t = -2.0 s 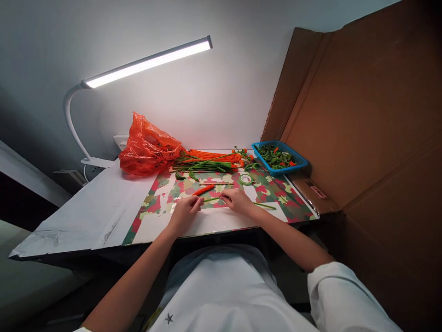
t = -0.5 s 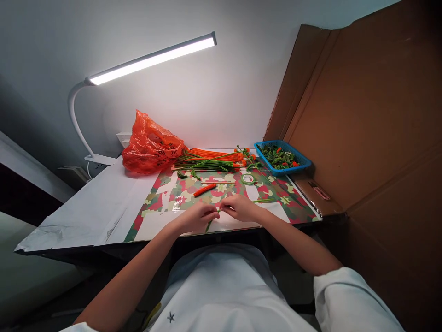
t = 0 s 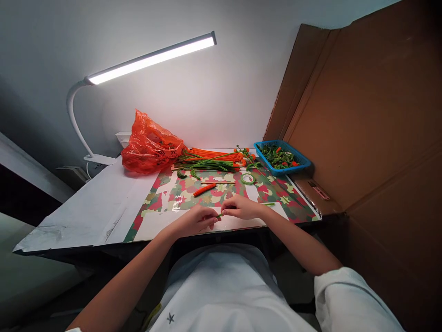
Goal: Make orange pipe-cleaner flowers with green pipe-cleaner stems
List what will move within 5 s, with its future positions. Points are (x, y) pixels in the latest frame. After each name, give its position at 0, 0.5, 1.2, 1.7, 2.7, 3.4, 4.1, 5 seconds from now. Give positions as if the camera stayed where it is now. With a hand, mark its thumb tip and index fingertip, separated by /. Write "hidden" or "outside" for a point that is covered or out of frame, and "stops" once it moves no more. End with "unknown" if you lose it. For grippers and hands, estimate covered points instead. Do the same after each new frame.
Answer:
orange pipe-cleaner coil: (204, 190) (204, 190) (204, 190) (204, 190) (204, 190) (199, 175) (209, 187) (207, 184)
green pipe-cleaner stem: (228, 210) (226, 207) (227, 205) (228, 204) (234, 210) (252, 194) (258, 191) (258, 191)
left hand: (218, 219)/(215, 227) (219, 215)/(219, 222) (214, 211)/(213, 219) (214, 209)/(212, 215) (209, 209)/(208, 214) (202, 177)/(201, 177) (213, 190)/(216, 188) (209, 188)/(210, 188)
right hand: (223, 213)/(223, 218) (221, 210)/(225, 213) (224, 205)/(228, 208) (225, 203)/(229, 208) (224, 212)/(230, 217) (227, 176)/(228, 182) (236, 174)/(238, 178) (235, 186)/(234, 186)

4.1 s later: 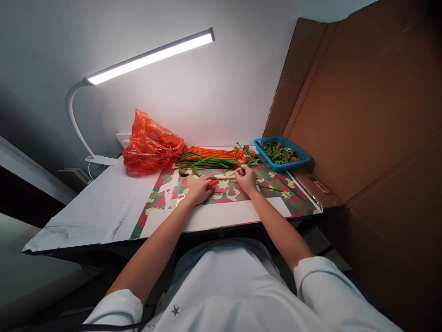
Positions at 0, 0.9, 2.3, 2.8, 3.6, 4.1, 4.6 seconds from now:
orange pipe-cleaner coil: (211, 184) (209, 182) (207, 182) (194, 181) (187, 177) stops
green pipe-cleaner stem: (259, 186) (259, 186) (262, 187) (251, 189) (214, 167) (203, 183) (203, 184)
left hand: (214, 187)/(218, 185) (211, 186)/(212, 185) (211, 184)/(210, 186) (190, 165)/(196, 174) (183, 167)/(189, 168) stops
right hand: (237, 171)/(239, 175) (236, 182)/(236, 183) (239, 177)/(238, 176) (226, 183)/(226, 187) (237, 167)/(236, 170) (207, 189)/(211, 192) (205, 188)/(207, 192)

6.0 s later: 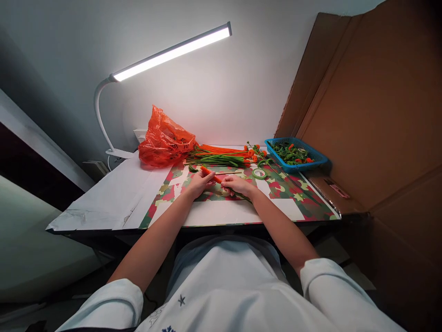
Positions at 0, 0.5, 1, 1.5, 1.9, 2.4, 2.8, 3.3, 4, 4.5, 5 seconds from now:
orange pipe-cleaner coil: (208, 172) (208, 174) (202, 170) (201, 170) (210, 174) (211, 175) (207, 173) (209, 171) (220, 177) (220, 191) (222, 193)
green pipe-cleaner stem: (227, 187) (230, 186) (224, 179) (222, 178) (223, 180) (218, 179) (214, 176) (213, 172) (220, 177) (223, 177) (222, 172)
left hand: (211, 170)/(213, 170) (210, 168)/(211, 169) (205, 166)/(206, 167) (204, 166)/(205, 167) (211, 170)/(212, 171) (213, 171)/(214, 171) (210, 169)/(211, 169) (195, 163)/(197, 164) (209, 168)/(211, 170) (219, 176)/(219, 174) (222, 178)/(223, 177)
right hand: (220, 184)/(222, 188) (223, 187)/(226, 189) (221, 183)/(225, 188) (223, 180)/(227, 186) (222, 180)/(225, 187) (222, 181)/(224, 187) (222, 180)/(224, 186) (229, 171)/(223, 172) (235, 165)/(231, 165) (223, 171)/(224, 174) (219, 172)/(216, 174)

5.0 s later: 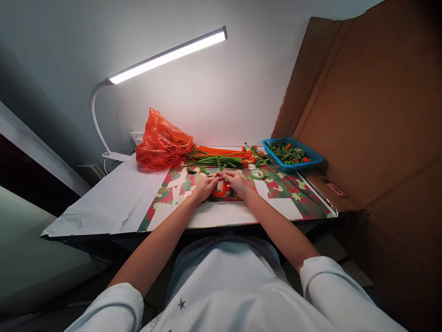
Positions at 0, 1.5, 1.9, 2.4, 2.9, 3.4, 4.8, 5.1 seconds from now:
orange pipe-cleaner coil: (221, 194) (221, 185) (217, 178) (215, 179) (214, 180) (213, 180) (219, 188) (219, 190)
right hand: (218, 173)/(215, 176) (222, 171)/(224, 178) (222, 171)/(225, 179) (219, 171)/(223, 179) (222, 171)/(224, 175) (222, 169)/(226, 175) (226, 167)/(228, 164) (224, 175)/(224, 174)

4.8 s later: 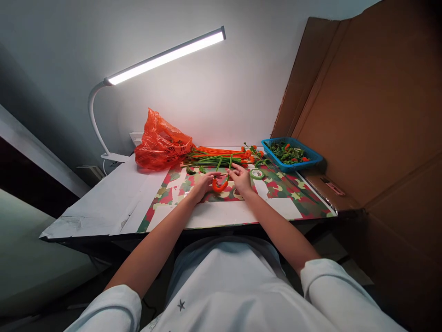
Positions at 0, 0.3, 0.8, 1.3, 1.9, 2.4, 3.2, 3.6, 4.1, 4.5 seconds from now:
orange pipe-cleaner coil: (219, 188) (218, 191) (219, 177) (218, 181) (217, 181) (220, 180) (218, 178) (219, 179) stops
left hand: (216, 178)/(223, 175) (223, 184)/(223, 178) (220, 179)/(217, 175) (214, 179)/(217, 179) (210, 177)/(213, 175) (214, 179)/(218, 179) (212, 175)/(214, 173) (216, 178)/(218, 176) (219, 178)/(218, 174) (216, 180)/(219, 178)
right hand: (226, 168)/(227, 164) (223, 175)/(223, 174) (230, 168)/(230, 172) (230, 178)/(225, 175) (230, 180)/(223, 177) (231, 180)/(222, 178) (227, 176)/(226, 174) stops

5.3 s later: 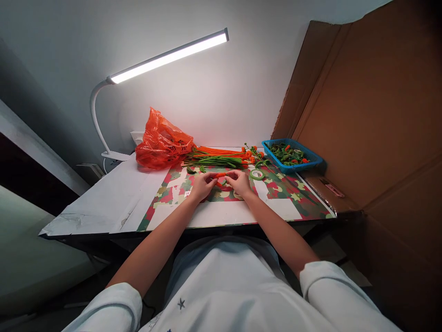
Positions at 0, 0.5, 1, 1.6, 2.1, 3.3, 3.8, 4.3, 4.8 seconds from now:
orange pipe-cleaner coil: (222, 180) (220, 177) (219, 174) (223, 178) (228, 170) (220, 179) (224, 182) (227, 185) (223, 183)
green pipe-cleaner stem: (223, 176) (223, 174) (224, 176) (225, 181) (220, 174) (220, 185) stops
left hand: (218, 179)/(219, 176) (220, 179)/(219, 175) (215, 173)/(214, 175) (217, 176)/(217, 176) (207, 169)/(208, 167) (226, 180)/(224, 186) (231, 179)/(227, 185) (233, 179)/(229, 185) (226, 178)/(228, 180)
right hand: (224, 177)/(225, 175) (224, 177)/(225, 174) (222, 174)/(225, 174) (230, 169)/(228, 173) (240, 161)/(237, 165) (231, 164)/(229, 170) (237, 162)/(234, 168) (241, 161)/(236, 168) (236, 162)/(233, 168)

